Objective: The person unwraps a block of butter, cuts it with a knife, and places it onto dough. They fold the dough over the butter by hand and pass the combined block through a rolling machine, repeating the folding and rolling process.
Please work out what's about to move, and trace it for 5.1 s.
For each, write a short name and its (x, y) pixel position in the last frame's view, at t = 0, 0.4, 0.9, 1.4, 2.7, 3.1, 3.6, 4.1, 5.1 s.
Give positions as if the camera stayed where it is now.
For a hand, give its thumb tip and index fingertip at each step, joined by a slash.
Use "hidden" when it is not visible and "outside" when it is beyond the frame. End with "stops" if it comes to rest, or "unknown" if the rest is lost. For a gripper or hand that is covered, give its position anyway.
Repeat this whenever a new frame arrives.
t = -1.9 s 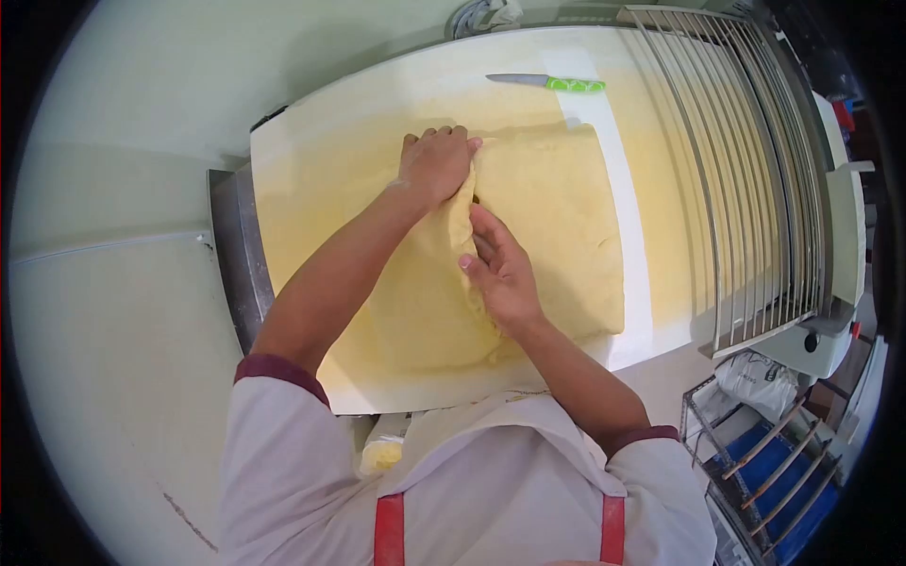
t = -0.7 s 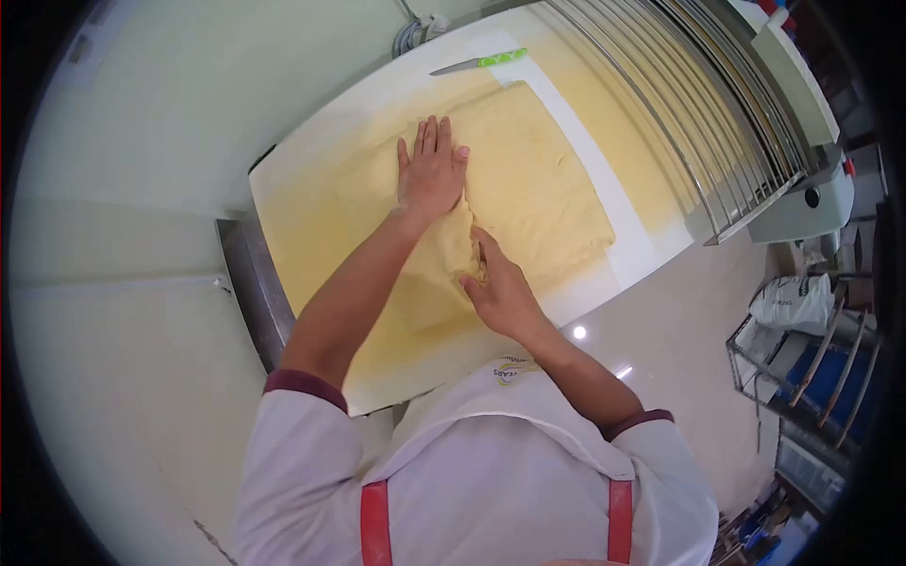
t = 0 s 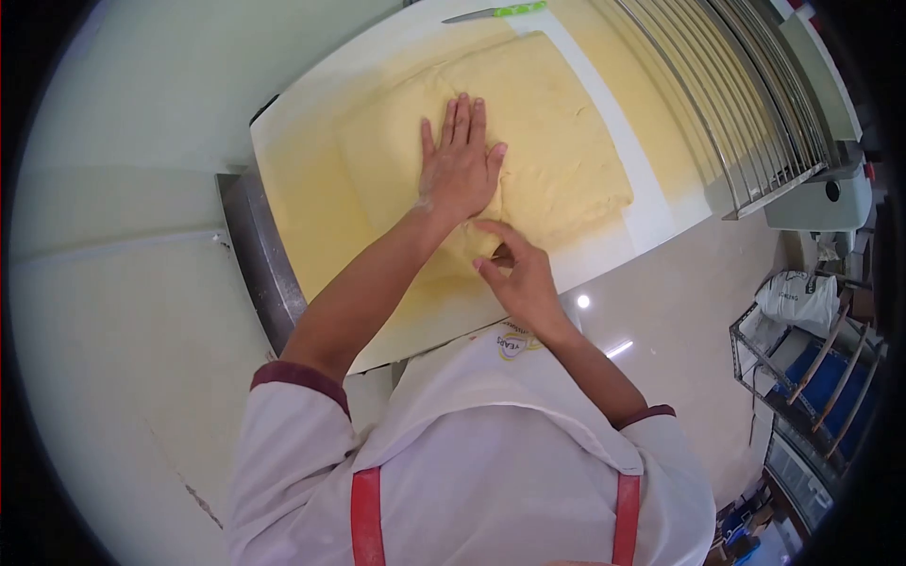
folded yellow dough slab: (484, 149) (477, 167) (470, 167) (456, 180) (465, 182) (461, 186) (455, 189) (449, 195) (477, 174)
left hand: (496, 144)/(476, 102) (422, 209)/(407, 169) (459, 245)/(459, 202) (484, 283)/(489, 275) (468, 263)/(476, 260) (456, 269)/(465, 269) (444, 277)/(454, 279) (424, 279)/(433, 279) (440, 308)/(438, 315)
right hand: (480, 262)/(481, 226) (455, 278)/(465, 234) (492, 265)/(486, 243) (508, 257)/(499, 244) (500, 262)/(510, 250) (481, 269)/(486, 260) (463, 273)/(469, 255) (449, 289)/(456, 276) (523, 257)/(531, 262)

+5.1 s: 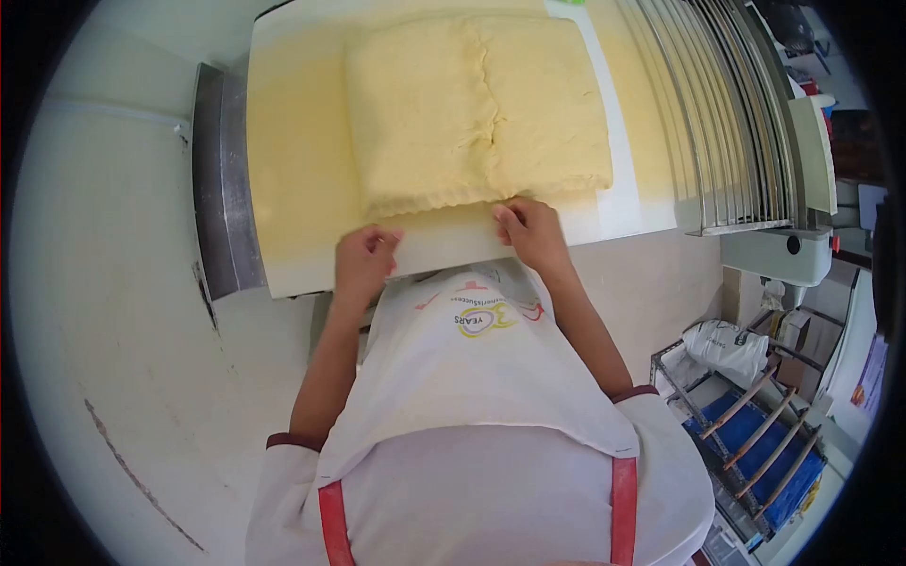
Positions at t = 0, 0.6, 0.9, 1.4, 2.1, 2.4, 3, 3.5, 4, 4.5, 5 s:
knife with green handle: (569, 1) (569, 1) (569, 1) (569, 1) (569, 1) (569, 1) (569, 1) (569, 1) (569, 1) outside (619, 47)
left hand: (401, 236)/(395, 244) (499, 195)/(492, 146) (486, 179)/(484, 138) (484, 130)/(482, 100) (395, 77)/(394, 66) (306, 100)/(303, 91) (315, 120)/(300, 107) (315, 120)/(300, 105) (319, 125)/(302, 109) (520, 70)/(499, 28) (601, 70)/(581, 34)
right hand: (500, 204)/(505, 213) (511, 162)/(520, 149) (507, 157)/(514, 149) (500, 116)/(508, 116) (487, 89)/(496, 90) (476, 73)/(490, 71) (476, 36)/(486, 35) (471, 25)/(482, 29) (483, 4)/(487, 10) (577, 6)/outside (615, 58)/(613, 47)

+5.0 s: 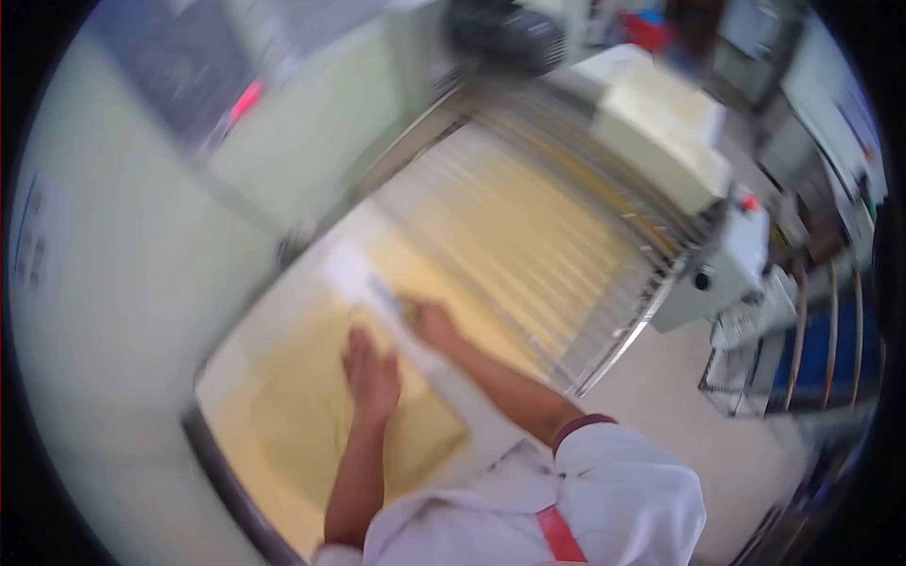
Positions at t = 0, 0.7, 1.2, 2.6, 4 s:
knife with green handle: (399, 304) (382, 316) (477, 418) (260, 440) (608, 384)
left hand: (391, 356)/(361, 334) (390, 352)/(358, 329) (389, 352)/(361, 329) (256, 436)/(252, 425) (298, 464)/(279, 458)
right hand: (405, 315)/(401, 299) (387, 325)/(383, 309) (484, 427)/(474, 410) (364, 486)/(361, 470) (610, 384)/(606, 396)

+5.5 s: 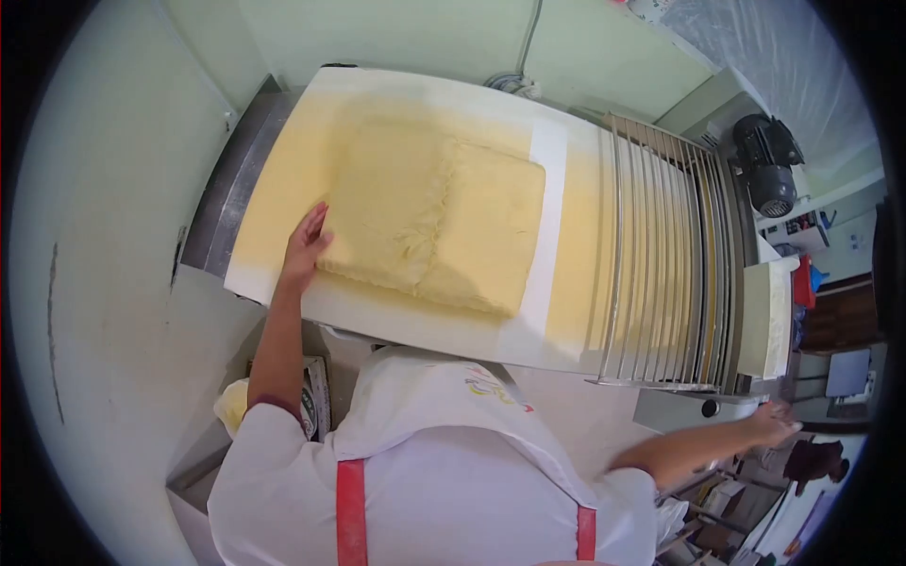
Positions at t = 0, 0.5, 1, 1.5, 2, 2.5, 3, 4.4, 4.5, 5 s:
folded yellow dough slab: (436, 215) (436, 215) (436, 215) (436, 215) (436, 215) (441, 220) (467, 220) (497, 208) (500, 211) (498, 216)
left hand: (332, 233)/(323, 206) (334, 239)/(324, 207) (270, 189)/(268, 172) (402, 184)/(399, 147) (373, 138)/(362, 142) (385, 137)/(379, 136) (487, 110)/(488, 103) (454, 121)/(448, 112) (455, 119)/(448, 110) unknown
right hand: (802, 388)/(798, 385) (723, 340)/(717, 327) (621, 248)/(606, 235) (729, 417)/(729, 406) (554, 198)/(564, 195) (534, 164)/(525, 171) (531, 254)/(498, 243) (459, 113)/(478, 92) (459, 110)/(478, 89) (499, 118)/(522, 100)

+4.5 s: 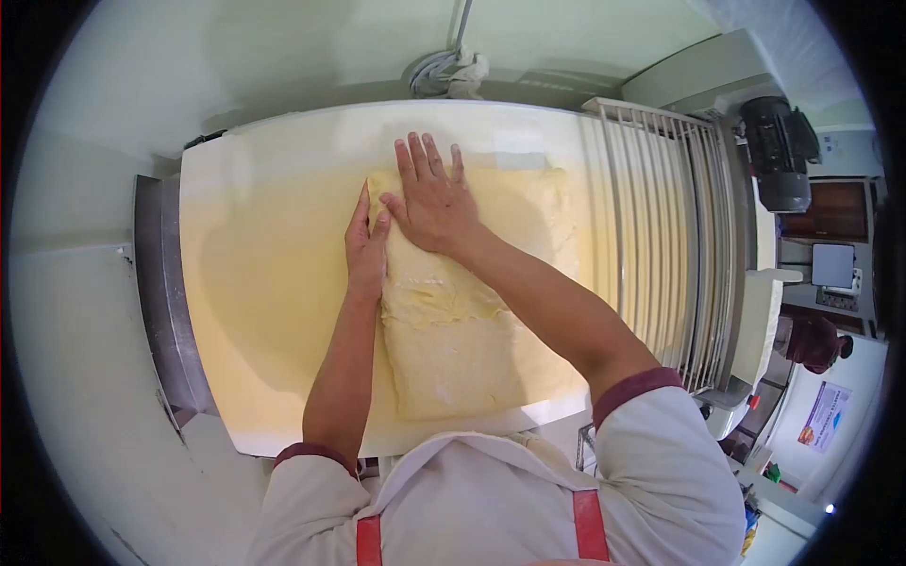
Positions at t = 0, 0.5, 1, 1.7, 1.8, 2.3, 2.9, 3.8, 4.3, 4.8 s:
right hand: (390, 193)/(407, 140) (451, 180)/(479, 133) (523, 177)/(551, 138) (553, 361)/(575, 329) (557, 353)/(576, 321) (523, 372)/(543, 329) unknown

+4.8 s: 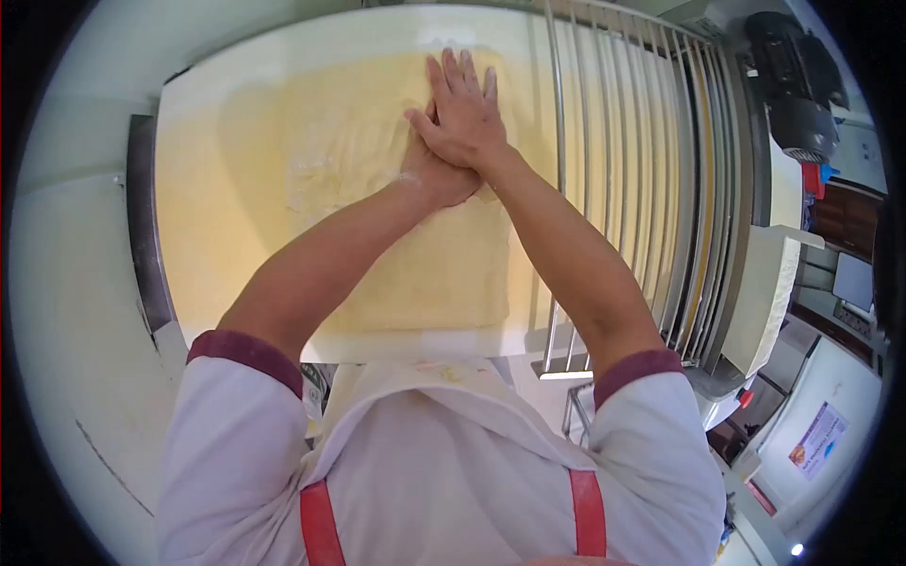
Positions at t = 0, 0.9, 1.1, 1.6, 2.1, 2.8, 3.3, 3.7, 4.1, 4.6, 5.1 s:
gray rolling machine lever: hidden hidden hidden hidden hidden hidden (680, 421) (680, 421) (673, 415) (691, 429) (698, 428)
left hand: (490, 159)/(488, 117) (478, 236)/(463, 185) (425, 226)/(404, 169) (383, 202)/(366, 150) (350, 193)/(329, 145) (378, 249)/(341, 215) (528, 286)/(500, 251) (506, 414)/(490, 412) (676, 408)/(669, 401) (688, 420)/(686, 411) (687, 423)/(688, 413)
right hand: (410, 113)/(437, 56) (389, 213)/(403, 146) (339, 205)/(342, 144) (299, 178)/(307, 118) (273, 167)/(291, 111) (765, 417)/(781, 396) (743, 341)/(738, 326) (743, 332)/(741, 318) (754, 353)/(744, 349) (749, 365)/(745, 356) (731, 420)/(733, 427)

